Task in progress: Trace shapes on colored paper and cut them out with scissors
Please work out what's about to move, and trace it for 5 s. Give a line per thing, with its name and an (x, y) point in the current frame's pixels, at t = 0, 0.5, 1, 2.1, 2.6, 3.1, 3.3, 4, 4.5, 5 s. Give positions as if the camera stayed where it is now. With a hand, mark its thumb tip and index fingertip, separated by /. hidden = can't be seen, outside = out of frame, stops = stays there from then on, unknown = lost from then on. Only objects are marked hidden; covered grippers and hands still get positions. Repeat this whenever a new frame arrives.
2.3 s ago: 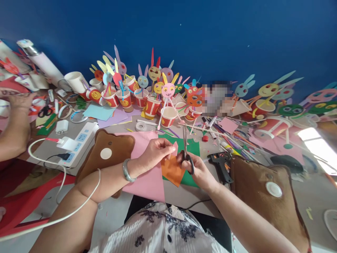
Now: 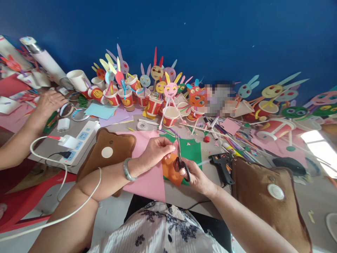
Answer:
right hand: (180, 168)/(179, 171) (180, 167)/(181, 171) (181, 165)/(182, 172) (180, 166)/(182, 170) (180, 168)/(182, 171) (181, 169)/(184, 171) (181, 169)/(184, 171) (181, 170)/(185, 171) stops

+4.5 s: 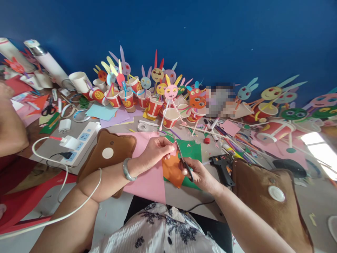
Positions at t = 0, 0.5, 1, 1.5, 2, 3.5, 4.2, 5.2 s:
black-handled scissors: (182, 157) (182, 158) (196, 151) (198, 154) (196, 163) (183, 158) stops
small pink paper piece: (174, 149) (174, 149) (177, 149) (183, 167) (183, 178) (177, 148) stops
left hand: (174, 148)/(171, 151) (174, 147)/(171, 151) (179, 149)/(176, 151) (190, 166)/(182, 172) (189, 180)/(182, 182) (178, 148)/(174, 153) stops
right hand: (182, 170)/(186, 172) (182, 168)/(186, 174) (187, 158)/(185, 164) (187, 166)/(180, 161) (187, 179)/(185, 178) (183, 171)/(180, 168) (179, 171)/(181, 170) (182, 170)/(182, 172)

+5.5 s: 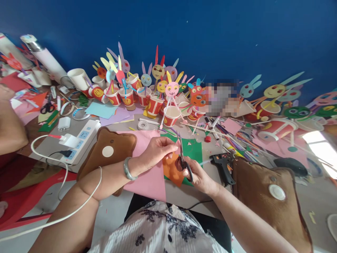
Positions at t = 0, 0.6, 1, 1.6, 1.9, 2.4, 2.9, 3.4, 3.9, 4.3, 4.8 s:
right hand: (184, 171)/(181, 170) (184, 172)/(181, 172) (184, 170)/(180, 172) (185, 170)/(181, 173) (185, 172)/(181, 172) (185, 171)/(182, 173) (187, 173)/(182, 173) (186, 171)/(181, 173) (186, 173)/(183, 174) (189, 173)/(185, 173) (192, 173)/(192, 174)

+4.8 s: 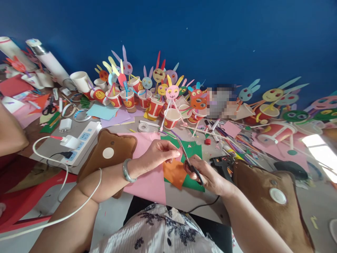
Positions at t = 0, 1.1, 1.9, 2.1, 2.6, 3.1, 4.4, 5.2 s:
black-handled scissors: (188, 161) (195, 153) (194, 154) (193, 154) (190, 154) (181, 162) stops
small pink paper piece: (180, 153) (181, 153) (184, 158) (184, 157) (179, 147) (176, 143) stops
left hand: (181, 153)/(176, 155) (185, 152)/(178, 156) (183, 149)/(181, 160) (186, 160)/(180, 160) (180, 149)/(176, 152) (177, 145)/(174, 148) stops
right hand: (193, 175)/(192, 176) (184, 162)/(182, 164) (183, 162)/(184, 165) (182, 163)/(185, 165) (184, 163)/(183, 166) (180, 176)/(180, 173) (180, 172)/(180, 175) (179, 169)/(181, 175)

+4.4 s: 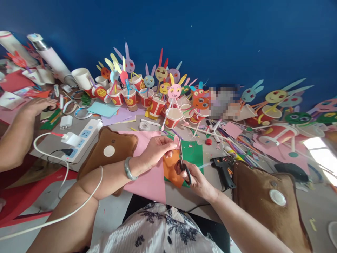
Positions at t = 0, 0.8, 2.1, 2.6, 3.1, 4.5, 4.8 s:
black-handled scissors: (182, 161) (182, 160) (195, 154) (201, 156) (198, 175) (193, 169) (189, 159)
small pink paper piece: (176, 142) (176, 141) (183, 154) (186, 170) (183, 187) (182, 174) (183, 166)
left hand: (178, 144)/(175, 148) (178, 142)/(174, 147) (188, 157)/(181, 159) (192, 170)/(185, 175) (188, 190)/(181, 192) (189, 168)/(183, 172) (184, 169)/(181, 169)
right hand: (181, 171)/(180, 175) (180, 168)/(182, 175) (183, 162)/(183, 163) (191, 169)/(182, 162) (189, 187)/(183, 183) (183, 176)/(185, 175) (181, 167)/(187, 170)

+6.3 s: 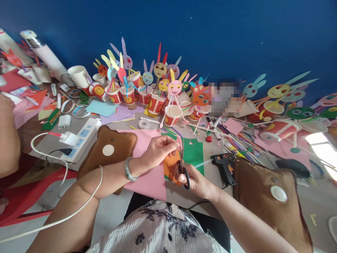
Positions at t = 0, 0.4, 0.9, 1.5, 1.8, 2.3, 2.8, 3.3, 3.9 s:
black-handled scissors: (182, 164) (182, 163) (182, 162) (182, 162) (182, 162) (182, 161) (182, 160) (208, 152) (208, 159)
small pink paper piece: (179, 143) (179, 143) (178, 143) (178, 142) (178, 142) (177, 142) (177, 142) (178, 143) (185, 153)
left hand: (181, 143)/(176, 148) (180, 144)/(177, 149) (180, 144)/(176, 148) (179, 143)/(176, 148) (180, 143)/(176, 148) (179, 142)/(176, 147) (179, 141)/(175, 147) (179, 142)/(177, 147) (188, 155)/(184, 157)
right hand: (179, 176)/(179, 179) (179, 176)/(180, 180) (178, 173)/(180, 180) (179, 171)/(181, 180) (178, 171)/(184, 180) (178, 169)/(183, 181) (176, 167)/(183, 181) (209, 162)/(188, 169) (183, 158)/(183, 163)

